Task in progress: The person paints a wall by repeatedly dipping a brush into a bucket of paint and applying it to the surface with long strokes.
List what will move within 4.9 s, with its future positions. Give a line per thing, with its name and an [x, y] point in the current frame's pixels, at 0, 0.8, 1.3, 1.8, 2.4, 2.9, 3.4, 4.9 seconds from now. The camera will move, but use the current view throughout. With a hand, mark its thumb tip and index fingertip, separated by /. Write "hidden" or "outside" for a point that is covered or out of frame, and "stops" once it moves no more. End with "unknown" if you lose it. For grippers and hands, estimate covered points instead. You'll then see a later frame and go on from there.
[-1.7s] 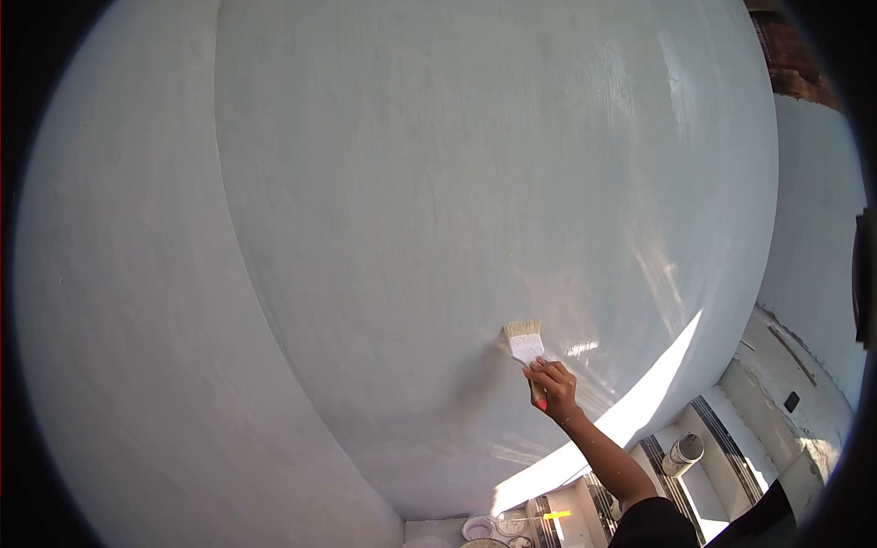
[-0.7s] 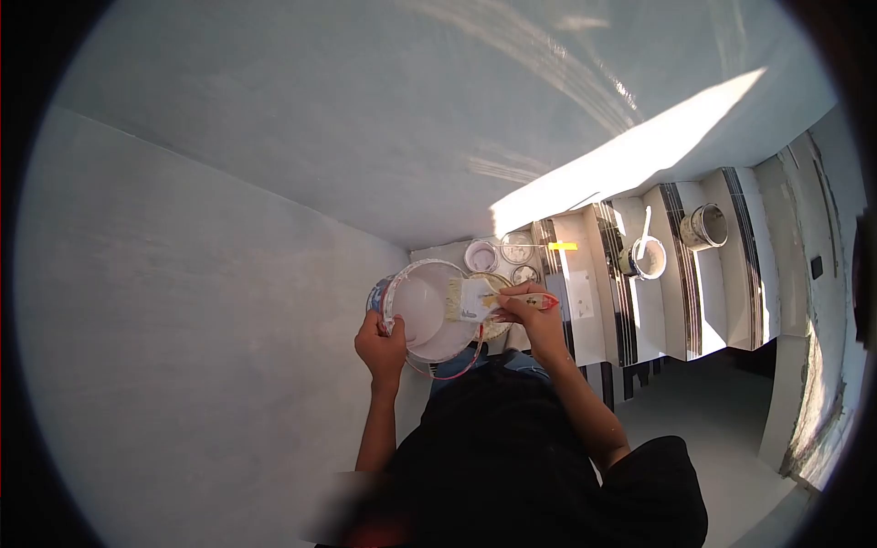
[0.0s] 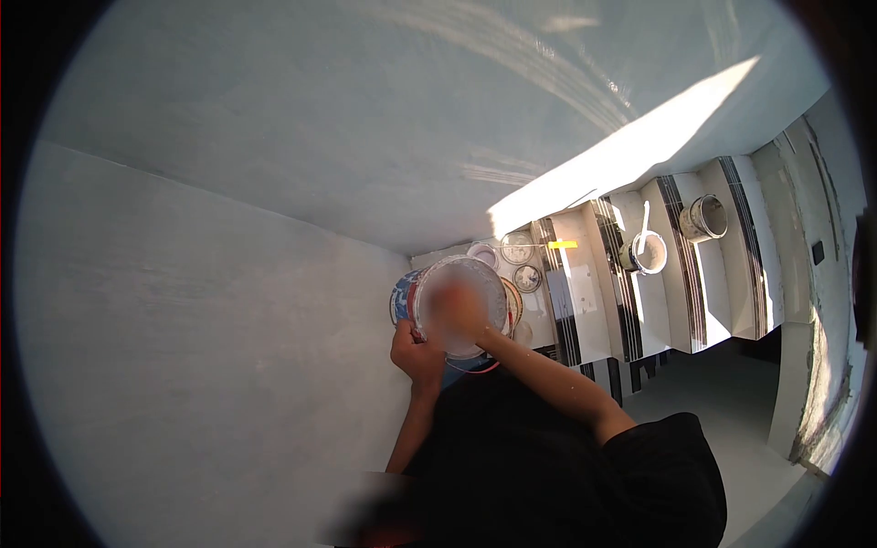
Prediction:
wide paintbrush with red-tipped handle: [441, 294] [404, 270] [360, 262] [187, 161] [188, 135] hidden [293, 159] [269, 182]
blue-labeled paint bucket with red handle: [448, 307] [366, 285] [341, 285] [349, 279] [382, 309] [386, 316] [386, 320] [392, 343]
left hand: [428, 320]/[418, 336] [340, 295]/[337, 319] [322, 295]/[322, 319] [337, 296]/[339, 312] [371, 326]/[367, 332] [378, 332]/[362, 322] [378, 333]/[372, 336] [382, 356]/[368, 347]
right hand: [436, 298]/[432, 294] [419, 258]/[419, 247] [371, 247]/[371, 242] [193, 156]/[184, 153] [189, 124]/[185, 121] unknown

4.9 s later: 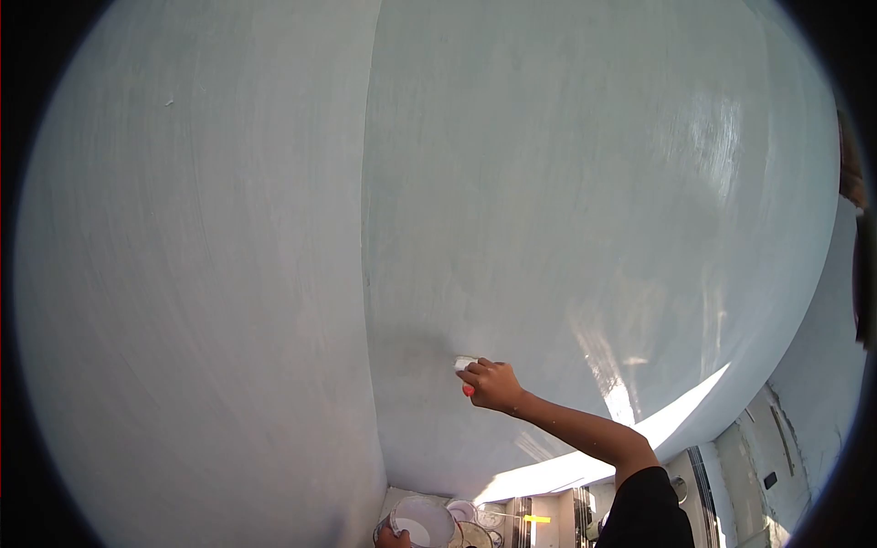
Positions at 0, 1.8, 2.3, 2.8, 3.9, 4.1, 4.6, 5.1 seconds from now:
wide paintbrush with red-tipped handle: [466, 367] hidden [515, 328] [487, 371] [468, 423] [459, 446] [516, 346] [489, 418]
blue-labeled paint bucket with red handle: [418, 525] hidden [413, 516] [418, 521] [405, 526] [403, 528] [405, 525] [398, 538]

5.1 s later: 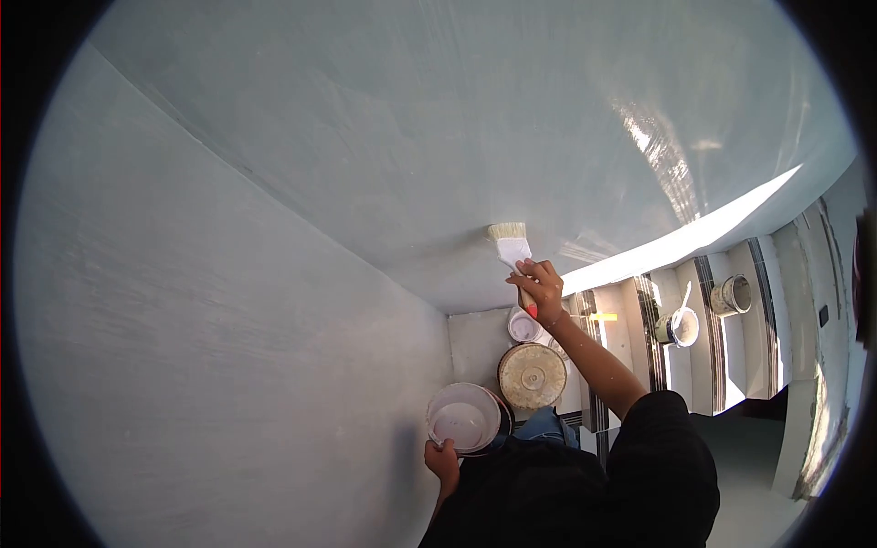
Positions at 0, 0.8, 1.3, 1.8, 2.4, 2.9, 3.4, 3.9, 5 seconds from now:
wide paintbrush with red-tipped handle: [515, 255] [536, 347] [527, 285] [527, 297] [520, 301] [546, 245] [536, 225] [517, 290] [514, 276]
right hand: [517, 277]/[512, 276] [554, 351]/[546, 351] [528, 294]/[527, 301] [525, 302]/[522, 307] [516, 308]/[515, 311] [545, 260]/[538, 263] [539, 247]/[530, 259] [518, 298]/[514, 308] [516, 288]/[515, 309]

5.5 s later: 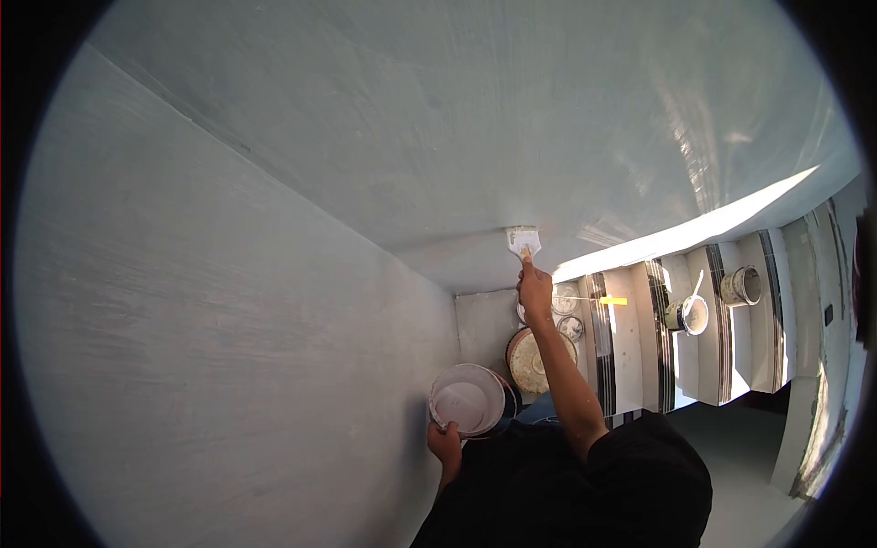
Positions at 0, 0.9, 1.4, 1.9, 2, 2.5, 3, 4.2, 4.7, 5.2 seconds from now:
wide paintbrush with red-tipped handle: [525, 245] [525, 275] [510, 241] [528, 182] [524, 218] [537, 255] [568, 183] [558, 216] [535, 219] hidden
blue-labeled paint bucket with red handle: [466, 400] [465, 406] [468, 403] [472, 405] [471, 406] [476, 401] [480, 387] [485, 388] stops
left hand: [451, 423]/[446, 429] [451, 430]/[446, 432] [454, 426]/[448, 430] [458, 427]/[451, 433] [458, 428]/[452, 432] [462, 422]/[453, 429] [464, 404]/[453, 413] [471, 404]/[458, 411] [471, 404]/[459, 412] [471, 399]/[459, 405]
right hand: [526, 253]/[520, 274] [526, 283]/[528, 303] [512, 255]/[505, 278] [529, 205]/[524, 233] [525, 233]/[521, 258] [536, 268]/[529, 280] [570, 195]/[567, 211] [560, 237]/[555, 264] [527, 226]/[529, 242] unknown

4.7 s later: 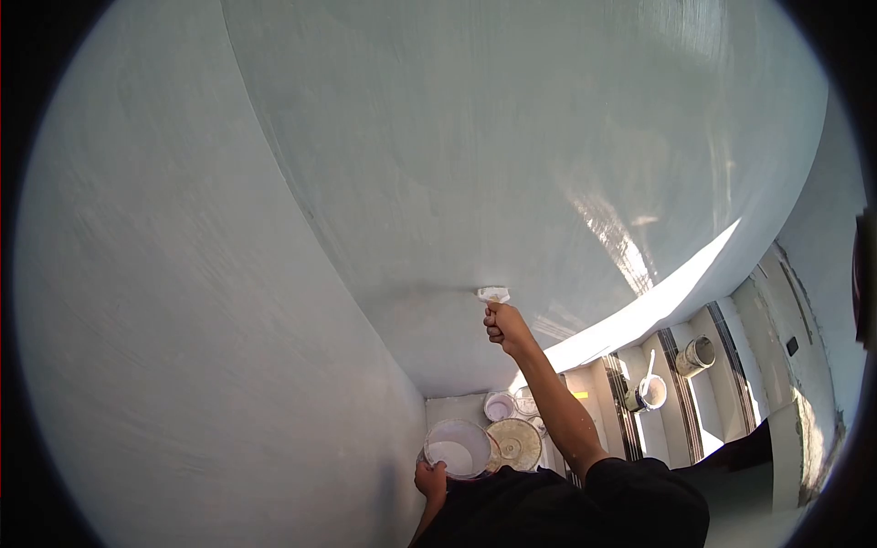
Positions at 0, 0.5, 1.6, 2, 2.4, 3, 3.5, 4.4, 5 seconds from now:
wide paintbrush with red-tipped handle: [495, 297] [533, 9] [512, 405] [530, 431] [555, 431] [577, 434] [544, 419] [523, 408] [467, 311]
blue-labeled paint bucket with red handle: [456, 449] [458, 445] [474, 422] [509, 438] [533, 430] [551, 438] [547, 438] [497, 430] [454, 442]
left hand: [443, 464]/[432, 471] [443, 459]/[432, 465] [464, 439]/[450, 428] [483, 434]/[469, 434] [508, 429]/[495, 431] [527, 443]/[511, 437] [528, 452]/[514, 442] [472, 451]/[453, 444] [445, 452]/[426, 448]
right hand: [489, 303]/[490, 313] [531, 11]/[521, 41] [524, 412]/[530, 412] [538, 432]/[539, 425] [560, 423]/[562, 423] [579, 431]/[578, 428] [545, 422]/[543, 422] [543, 394]/[532, 395] [476, 303]/[468, 303]

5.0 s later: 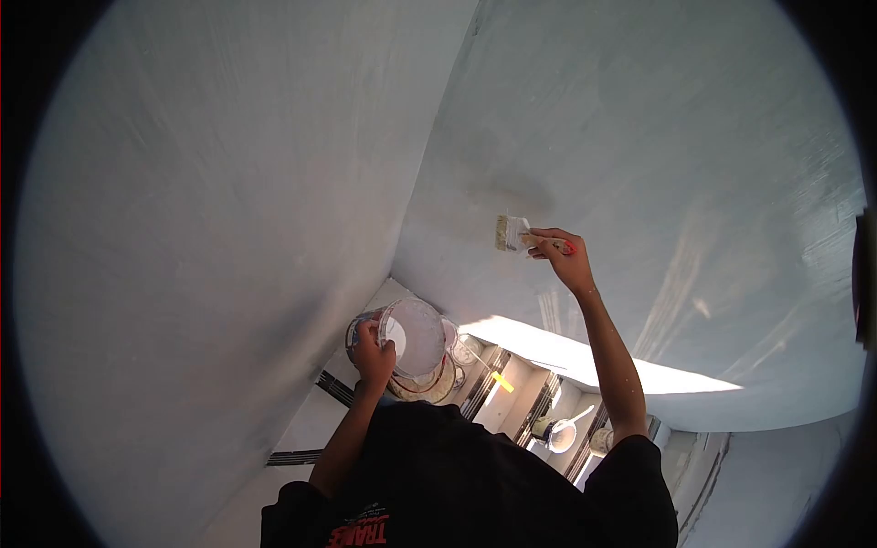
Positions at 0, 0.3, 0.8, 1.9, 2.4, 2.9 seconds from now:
wide paintbrush with red-tipped handle: [525, 237] [534, 219] [508, 243] [513, 234] [518, 244] [543, 216]
left hand: [388, 341]/[374, 324] [384, 351]/[370, 334] [381, 355]/[362, 341] [382, 367]/[363, 354] [381, 361]/[364, 347] [380, 361]/[363, 347]
right hand: [540, 238]/[531, 232] [543, 228]/[538, 220] [513, 249]/[510, 245] [522, 241]/[520, 237] [524, 248]/[522, 243] [551, 222]/[547, 217]

